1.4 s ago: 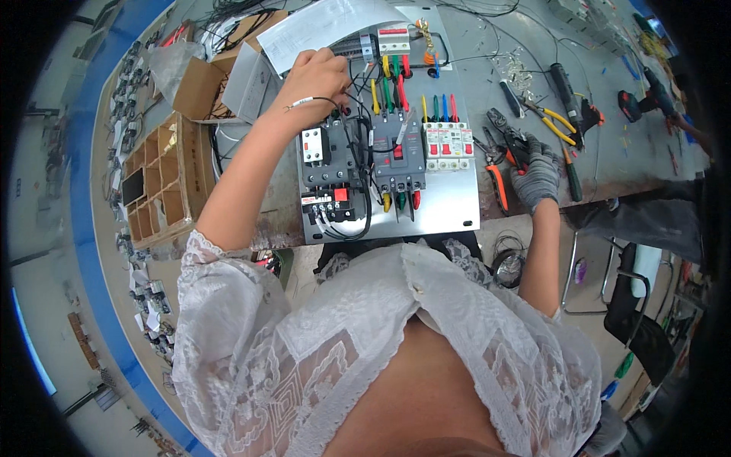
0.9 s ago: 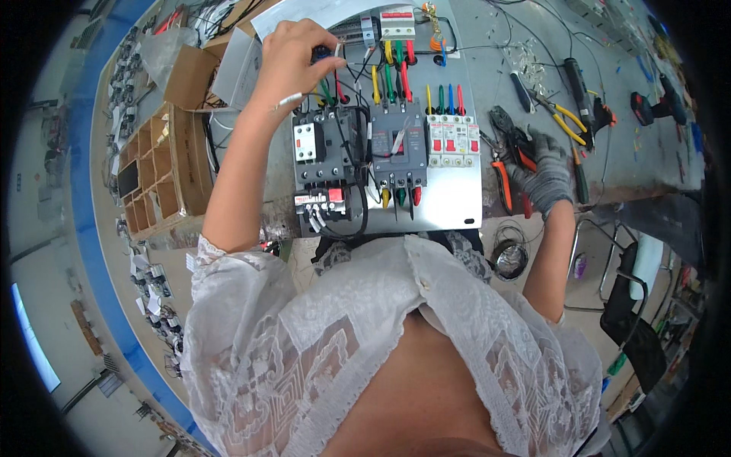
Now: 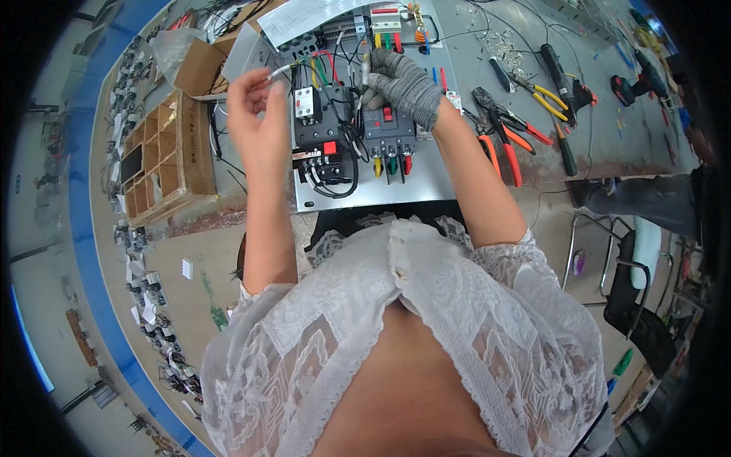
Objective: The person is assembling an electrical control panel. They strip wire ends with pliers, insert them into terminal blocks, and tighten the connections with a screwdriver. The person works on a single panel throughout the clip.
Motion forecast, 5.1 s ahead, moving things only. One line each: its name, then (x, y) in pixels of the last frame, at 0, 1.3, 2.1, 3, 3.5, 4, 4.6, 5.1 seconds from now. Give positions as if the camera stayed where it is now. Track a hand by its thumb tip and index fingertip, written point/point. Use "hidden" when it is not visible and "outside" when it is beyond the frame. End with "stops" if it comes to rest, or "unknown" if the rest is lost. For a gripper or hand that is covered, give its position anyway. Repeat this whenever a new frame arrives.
orange-handled wire stripper: (485, 131) (485, 131) (491, 130) (524, 89) (502, 33) (395, 80) (391, 81) (389, 82)
black wire with white label sleeve: (289, 66) (311, 53) (319, 46) (316, 46) (309, 50) (300, 55) (294, 56) (293, 54)
thin black wire: hidden hidden (363, 98) (360, 91) (351, 75) (341, 60) stops
left hand: (286, 84)/(276, 73) (368, 87)/(369, 83) (371, 86)/(371, 82) (373, 76)/(367, 75) (371, 75)/(363, 76) (362, 80)/(359, 76) stops
right hand: (365, 76)/(361, 66) (469, 74)/(473, 65) (496, 167)/(503, 143) (517, 113)/(513, 87) (486, 39)/(477, 18) (415, 92)/(403, 67) (413, 95)/(403, 70) (409, 96)/(401, 71)

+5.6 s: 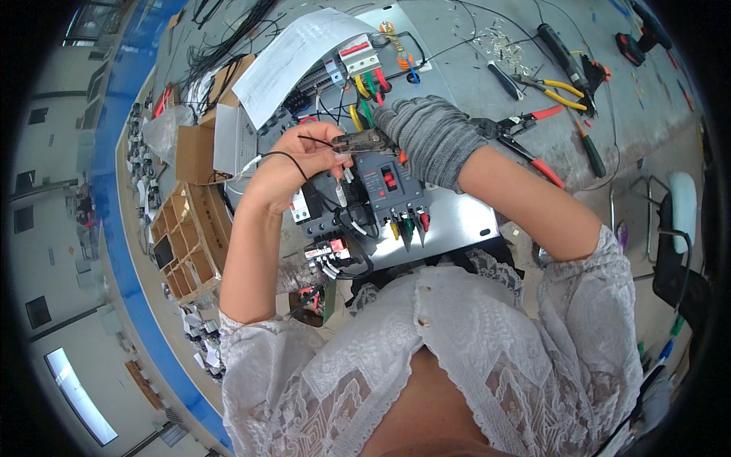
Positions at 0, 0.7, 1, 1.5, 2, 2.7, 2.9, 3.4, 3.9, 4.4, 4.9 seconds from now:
orange-handled wire stripper: (377, 141) (391, 113) (412, 65) (380, 97) (366, 119) (363, 123) (363, 124) (363, 125) (362, 121) (451, 70) (490, 174)
left hand: (347, 158)/(346, 151) (351, 153)/(349, 152) (342, 136)/(352, 135) (341, 121)/(348, 121) (339, 133)/(338, 131) (341, 136)/(337, 130) (339, 137)/(335, 131) (339, 138)/(334, 132) (339, 135)/(335, 132) (341, 132)/(337, 133) (335, 125)/(338, 124)
right hand: (402, 145)/(392, 128) (394, 133)/(397, 130) (403, 94)/(407, 84) (411, 109)/(395, 83) (404, 132)/(383, 107) (400, 129)/(384, 109) (397, 128)/(383, 105) (398, 132)/(381, 106) (392, 131)/(384, 113) (424, 94)/(421, 98) (474, 176)/(499, 142)

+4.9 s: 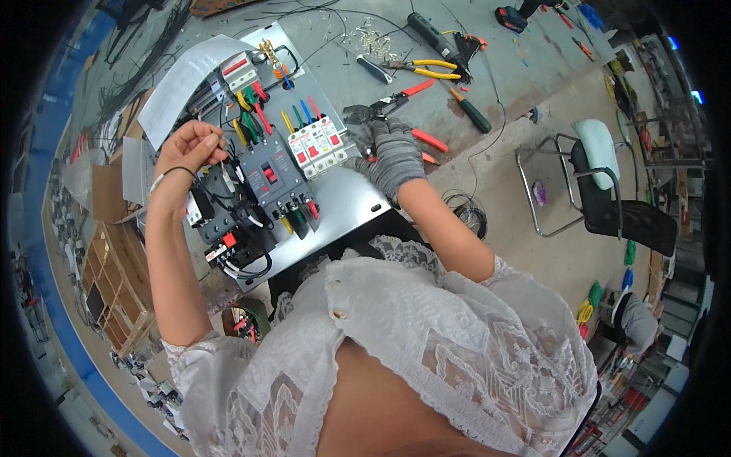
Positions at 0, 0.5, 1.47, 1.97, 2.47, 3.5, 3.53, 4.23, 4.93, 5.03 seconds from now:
black wire with white label sleeve: (167, 173) (164, 178) (172, 180) (167, 182) (166, 182) (178, 160) stops
right hand: (355, 161)/(373, 125) (378, 54)/(376, 46) (352, 47)/(348, 45) (363, 39)/(359, 38) (362, 50)/(357, 47) (225, 131)/(229, 121) (226, 130)/(228, 121) (220, 127)/(223, 122) (221, 111)/(222, 111) (219, 113)/(222, 114)

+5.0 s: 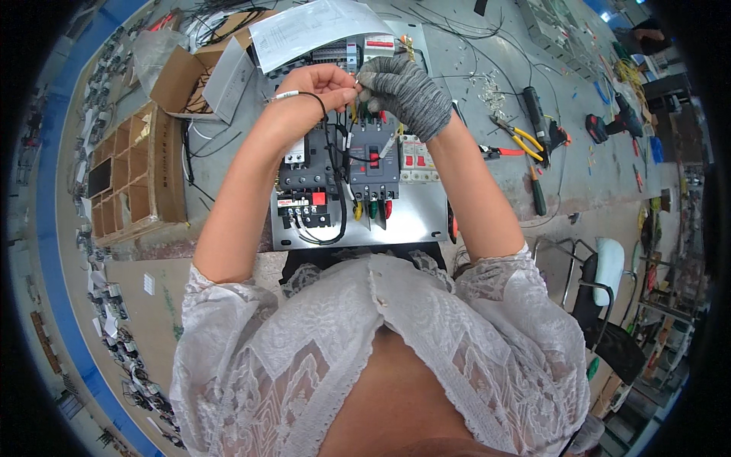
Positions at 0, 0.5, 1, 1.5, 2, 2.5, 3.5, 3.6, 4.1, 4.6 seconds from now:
red and black crimping pliers: (488, 152) (488, 152) (488, 152) (488, 152) (490, 153) (414, 94) (394, 97) (392, 99) (392, 92) (389, 98)
left hand: (354, 95)/(356, 92) (354, 96)/(350, 87) (344, 96)/(342, 79) (345, 95)/(341, 79) (350, 99)/(346, 82) (347, 103)/(345, 84) (338, 106)/(346, 87) (337, 107)/(346, 86) (348, 104)/(350, 84) (342, 104)/(348, 85)
right hand: (362, 76)/(360, 77) (357, 82)/(360, 82) (366, 94)/(369, 87) (492, 200)/(500, 143) (510, 178)/(512, 146) (452, 141)/(452, 98) (442, 138)/(426, 105) (442, 145)/(427, 114) (440, 116)/(413, 79) (435, 137)/(415, 98)

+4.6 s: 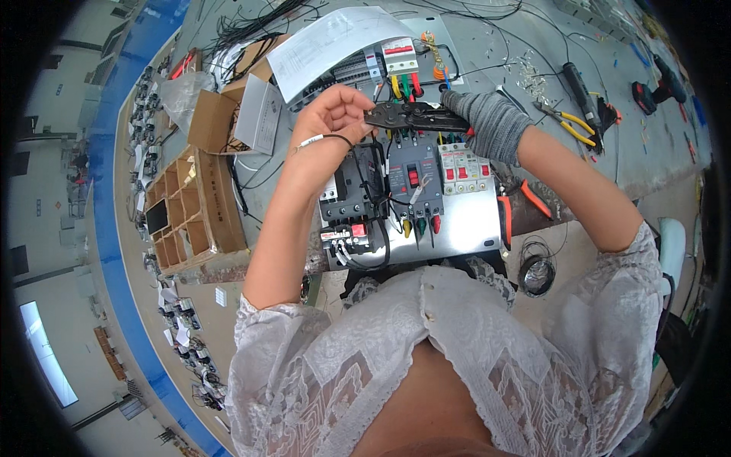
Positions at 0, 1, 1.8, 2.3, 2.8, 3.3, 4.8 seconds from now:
red and black crimping pliers: (413, 117) (416, 108) (413, 112) (455, 101) (523, 128) (530, 154) (538, 166)
black wire with white label sleeve: (324, 135) (315, 139) (322, 137) (371, 106) (343, 113) (332, 117) (398, 91)
left hand: (369, 128)/(370, 108) (377, 129)/(377, 112) (365, 131)/(368, 113) (400, 117)/(399, 92) (372, 122)/(382, 101) (385, 145)/(384, 139) (424, 126)/(421, 127)
right hand: (477, 141)/(449, 101) (469, 113)/(433, 83) (469, 126)/(441, 93) (485, 118)/(472, 93) (542, 160)/(546, 122) (529, 173)/(540, 141) (539, 77)/(541, 76)

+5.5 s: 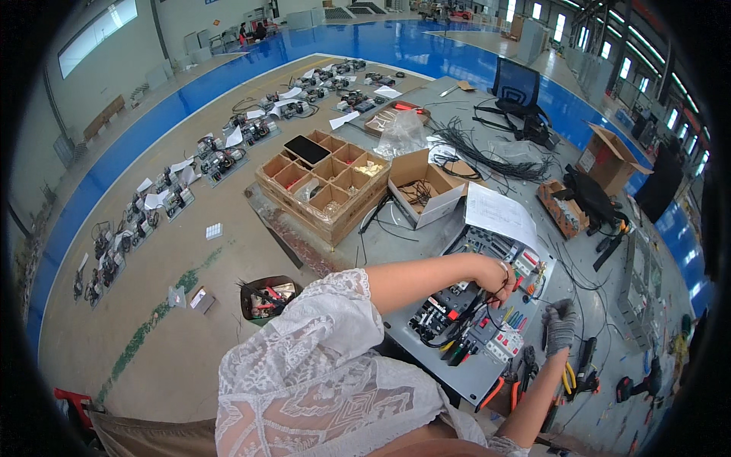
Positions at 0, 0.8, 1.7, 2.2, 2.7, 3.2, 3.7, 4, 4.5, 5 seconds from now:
black wire with white label sleeve: (506, 270) (510, 269) (498, 271) (496, 261) (497, 262) (497, 262) (496, 262) (495, 262) (492, 263) (500, 268)
left hand: (504, 299)/(500, 300) (505, 300)/(503, 299) (498, 296)/(499, 297) (498, 297)/(500, 297) (499, 297)/(500, 295) (499, 296)/(499, 295) (499, 296)/(498, 296) (493, 295)/(493, 294) (495, 293)/(506, 284) (501, 297)/(506, 291)
right hand: (551, 309)/(555, 305) (515, 297)/(519, 293) (511, 294)/(516, 289) (509, 293)/(513, 289) (510, 293)/(514, 289) (511, 292)/(514, 289) (510, 293)/(513, 290) (507, 291)/(509, 290) (502, 287)/(508, 281) (516, 313)/(528, 304)

